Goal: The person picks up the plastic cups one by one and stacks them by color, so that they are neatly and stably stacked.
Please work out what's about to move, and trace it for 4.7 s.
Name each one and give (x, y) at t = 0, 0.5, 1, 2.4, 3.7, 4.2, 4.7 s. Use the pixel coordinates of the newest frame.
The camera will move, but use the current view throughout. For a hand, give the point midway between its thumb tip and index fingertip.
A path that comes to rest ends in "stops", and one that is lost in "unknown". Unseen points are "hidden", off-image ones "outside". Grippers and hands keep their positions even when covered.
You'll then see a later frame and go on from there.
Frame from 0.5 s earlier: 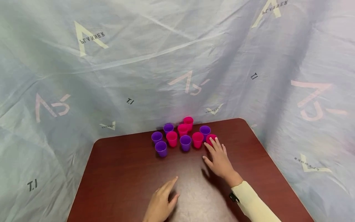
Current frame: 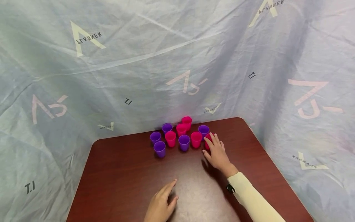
pink plastic cup: (209, 141) (209, 141) (208, 142) (183, 173) (171, 185) stops
left hand: (177, 189) (178, 190) (177, 191) (178, 185) (174, 186) (173, 182) (174, 186)
right hand: (204, 145) (205, 141) (208, 142) (179, 171) (172, 182) (172, 182) (188, 155)

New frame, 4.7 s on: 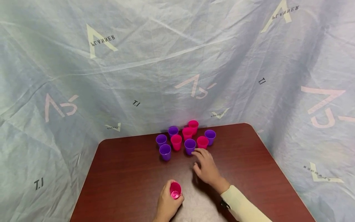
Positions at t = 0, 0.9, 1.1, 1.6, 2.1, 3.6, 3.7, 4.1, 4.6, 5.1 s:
pink plastic cup: (202, 143) (202, 143) (202, 143) (202, 145) (196, 156) (174, 185) (173, 187) stops
right hand: (194, 159) (199, 147) (198, 147) (201, 149) (198, 150) (172, 179) (172, 184) (170, 192) (168, 193) (173, 174)

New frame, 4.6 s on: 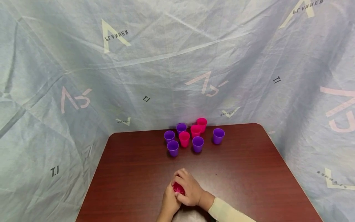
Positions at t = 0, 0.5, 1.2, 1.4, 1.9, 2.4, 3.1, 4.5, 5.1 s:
pink plastic cup: (184, 139) (184, 139) (184, 139) (184, 139) (183, 138) (183, 141) (185, 139) (186, 165) (180, 177)
right hand: (175, 189) (181, 171) (182, 149) (182, 145) (182, 144) (183, 144) (187, 146) (189, 158) (181, 172)

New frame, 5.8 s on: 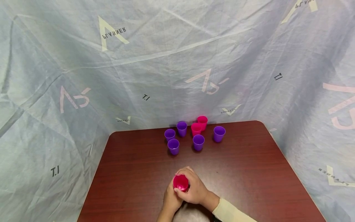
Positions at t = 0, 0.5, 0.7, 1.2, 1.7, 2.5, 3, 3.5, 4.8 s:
right hand: (176, 183) (176, 180) (178, 174) (185, 156) (192, 139) (194, 127) (195, 125) (196, 125) (195, 133)

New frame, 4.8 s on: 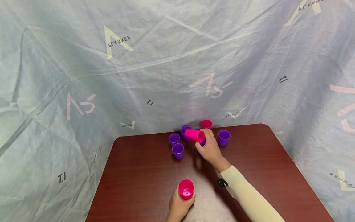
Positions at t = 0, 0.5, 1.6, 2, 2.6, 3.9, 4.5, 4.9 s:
pink plastic cup: (195, 136) (194, 145) (191, 174) (189, 181) (186, 187) stops
right hand: (199, 137) (199, 146) (191, 168) (186, 180) (183, 190) (195, 161) (201, 136) (204, 129)

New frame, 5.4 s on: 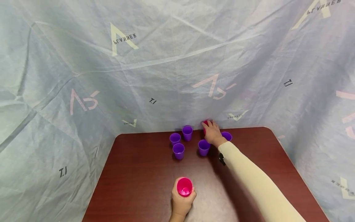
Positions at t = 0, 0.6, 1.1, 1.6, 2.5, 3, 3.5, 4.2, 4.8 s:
pink plastic cup: (206, 126) (206, 130) (207, 130) (207, 128) (202, 152) (193, 167) (187, 179) (185, 189) (187, 189)
right hand: (205, 128) (205, 128) (206, 127) (205, 125) (198, 142) (189, 156) (182, 174) (180, 189) (180, 190)

